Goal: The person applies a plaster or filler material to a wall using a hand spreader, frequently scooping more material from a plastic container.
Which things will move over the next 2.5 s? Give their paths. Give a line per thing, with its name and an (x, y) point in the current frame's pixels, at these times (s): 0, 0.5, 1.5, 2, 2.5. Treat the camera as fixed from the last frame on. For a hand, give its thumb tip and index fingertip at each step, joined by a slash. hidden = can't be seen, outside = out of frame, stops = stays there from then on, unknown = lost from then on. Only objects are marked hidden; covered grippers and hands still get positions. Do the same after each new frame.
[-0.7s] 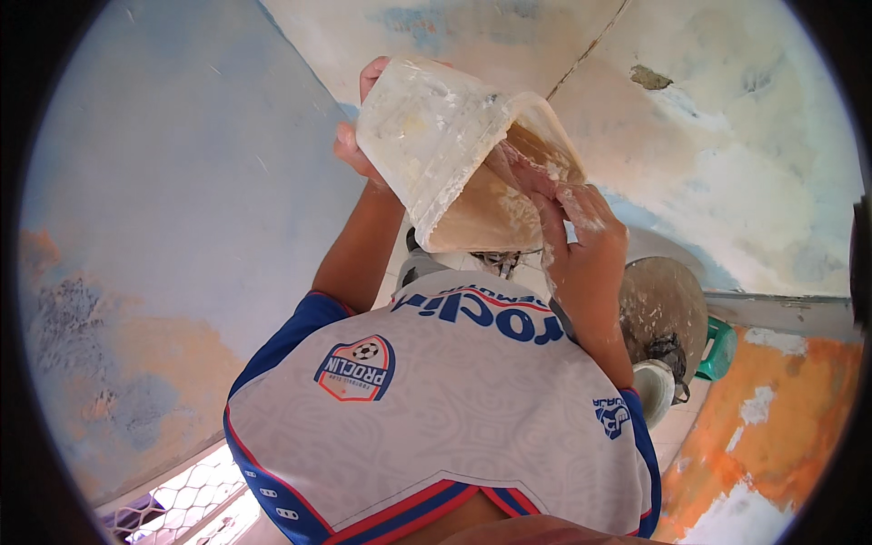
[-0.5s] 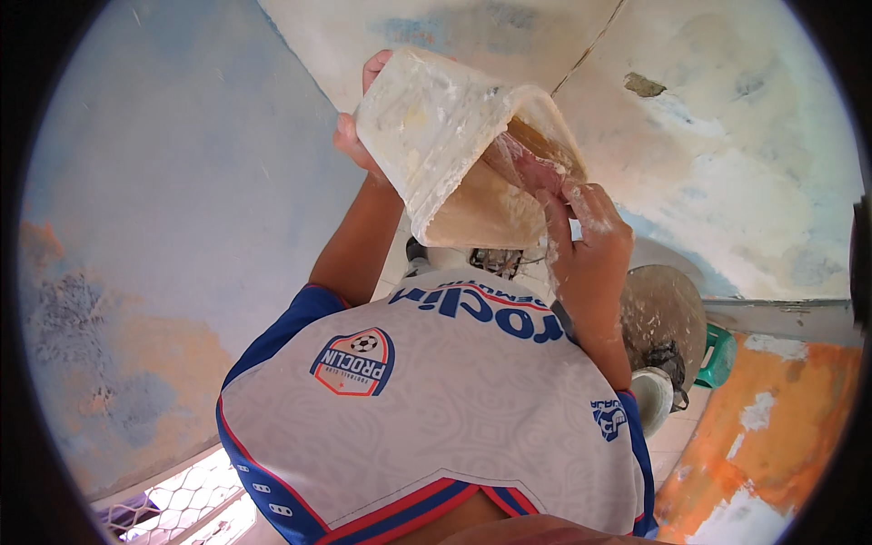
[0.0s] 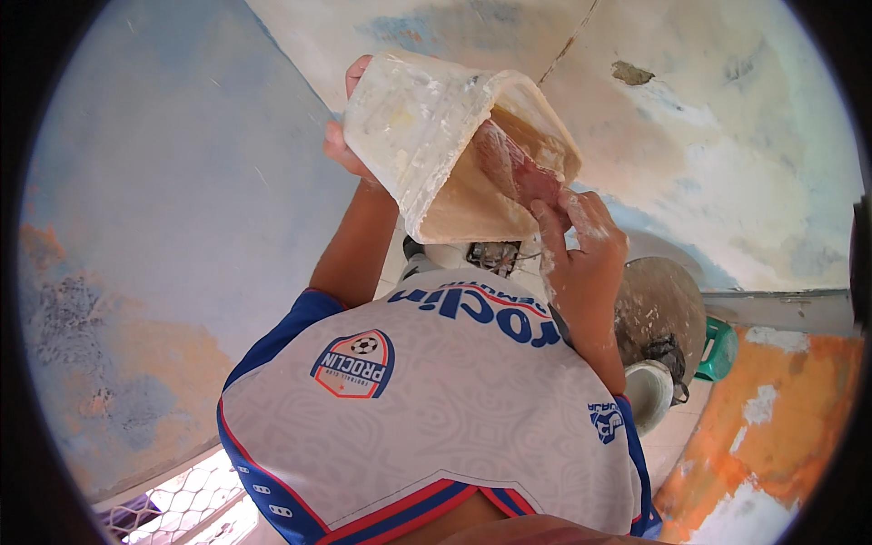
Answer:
white plastic plaster container: (456, 144) (461, 169) (455, 180) (457, 193) (464, 207)
red hand spreader: (519, 169) (519, 197) (522, 199) (539, 205) (534, 209)
left hand: (311, 121)/(376, 56) (332, 140)/(386, 91) (363, 149)/(409, 118) (378, 163)/(414, 142) (385, 188)/(436, 167)
right hand: (542, 209)/(549, 195) (540, 246)/(545, 239) (542, 243)/(544, 221) (568, 249)/(567, 217) (555, 244)/(567, 219)

